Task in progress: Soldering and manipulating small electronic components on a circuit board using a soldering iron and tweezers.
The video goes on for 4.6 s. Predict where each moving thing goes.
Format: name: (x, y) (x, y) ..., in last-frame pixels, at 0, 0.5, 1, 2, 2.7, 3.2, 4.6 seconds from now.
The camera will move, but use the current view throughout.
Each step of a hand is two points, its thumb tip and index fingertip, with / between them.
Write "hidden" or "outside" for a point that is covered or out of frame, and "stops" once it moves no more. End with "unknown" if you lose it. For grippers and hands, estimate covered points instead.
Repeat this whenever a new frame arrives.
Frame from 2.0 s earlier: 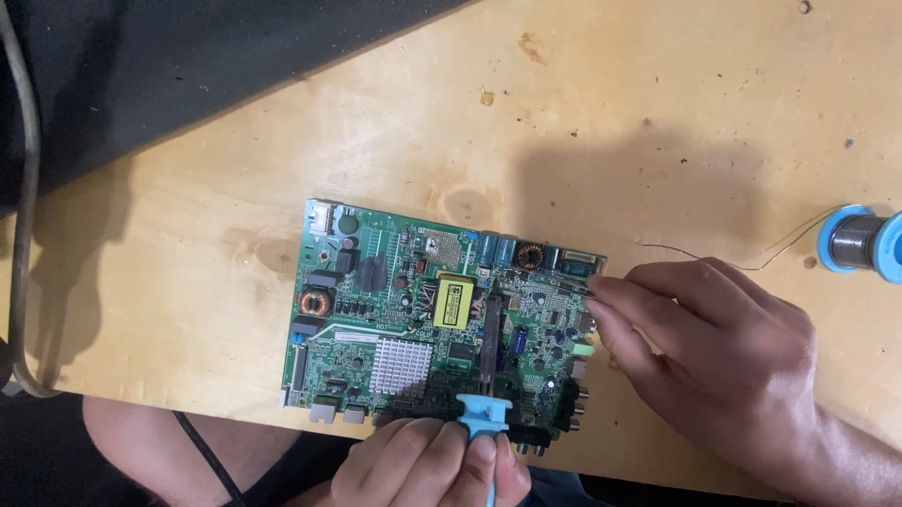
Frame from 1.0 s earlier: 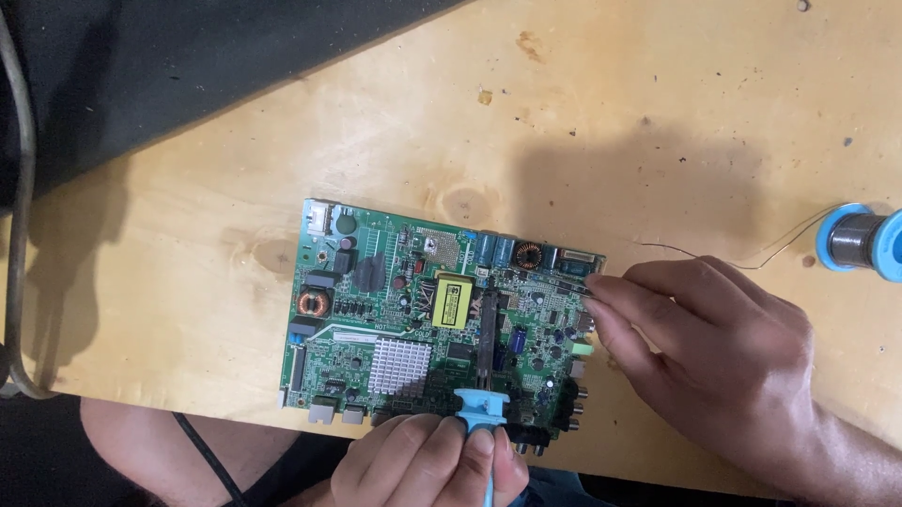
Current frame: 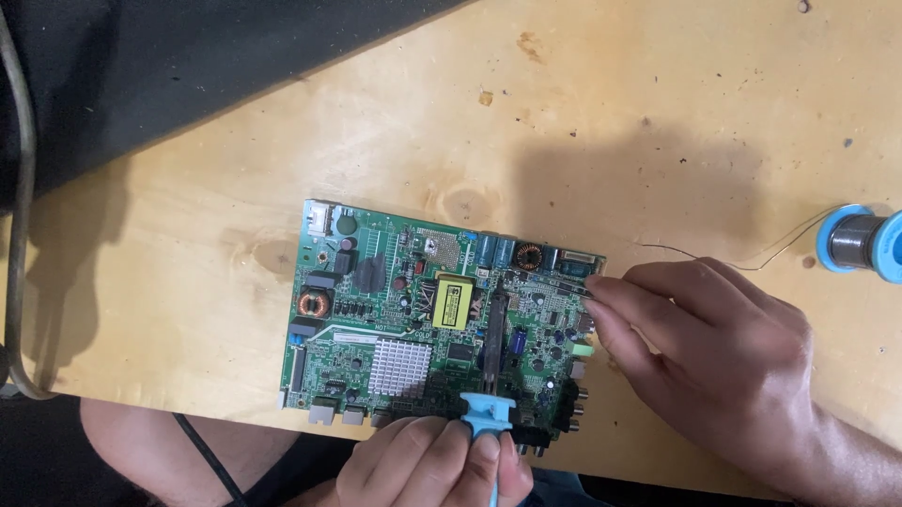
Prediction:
soldering iron with blue handle: (488, 400) (488, 399) (488, 399) (484, 401) (245, 429) (255, 391) (269, 394)
metal tweezers: (578, 289) (578, 289) (578, 289) (577, 289) (606, 191) (586, 115) (578, 145)
left hand: (510, 447)/(480, 454) (509, 444)/(480, 453) (509, 445)/(481, 451) (509, 446)/(478, 452) (270, 475)/(186, 469) (255, 440)/(205, 430) (272, 438)/(221, 431)
right hand: (603, 291)/(599, 292) (601, 291)/(598, 293) (603, 293)/(598, 293) (602, 292)/(597, 293) (612, 200)/(613, 186) (585, 117)/(585, 120) (585, 147)/(582, 155)

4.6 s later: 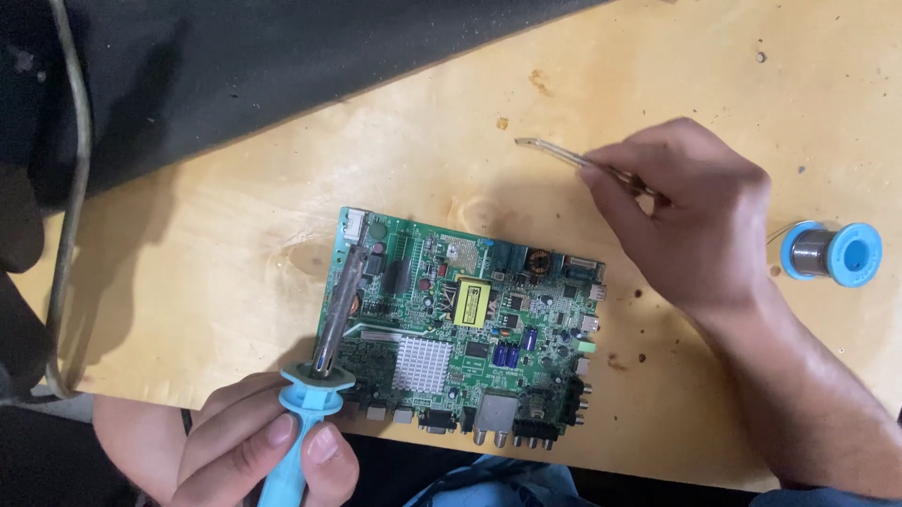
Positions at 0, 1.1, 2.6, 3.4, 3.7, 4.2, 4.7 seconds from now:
soldering iron with blue handle: (316, 382) (497, 393) (498, 389) (497, 396) (498, 391) (499, 388) (485, 419)
metal tweezers: (588, 165) (578, 299) stops
left hand: (317, 423)/(276, 413) (519, 430)/(493, 434) (519, 431)/(494, 433) (510, 433)/(489, 444) (517, 426)/(493, 437) (518, 425)/(493, 436) (483, 446)/(472, 458)
right hand: (594, 166)/(592, 173) (595, 303)/(592, 301) (594, 303)/(586, 299) stops

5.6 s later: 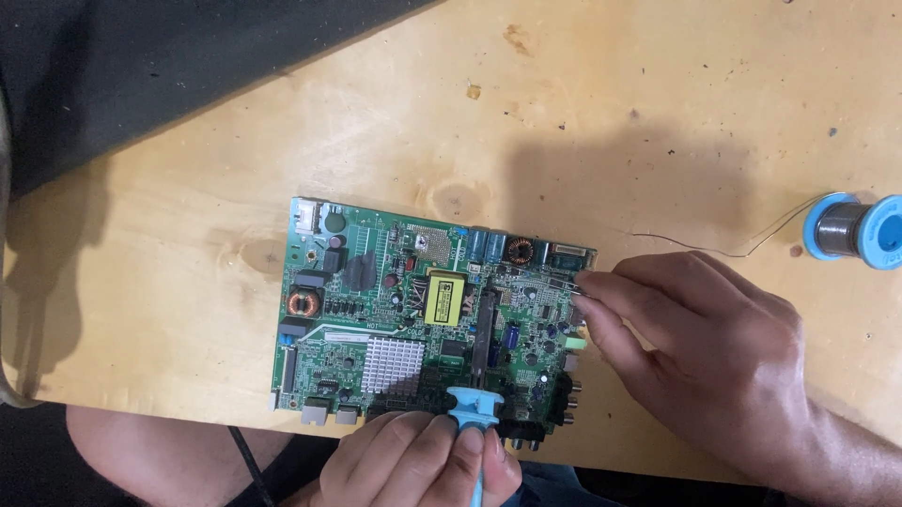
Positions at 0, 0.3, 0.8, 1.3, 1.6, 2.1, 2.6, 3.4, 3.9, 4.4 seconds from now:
right hand: (592, 292)/(586, 290) (580, 298)/(576, 293) (577, 292)/(571, 289) (574, 294)/(572, 290) (576, 295)/(569, 289) (576, 298)/(570, 293) (578, 296)/(567, 291) (591, 289)/(584, 292) stops

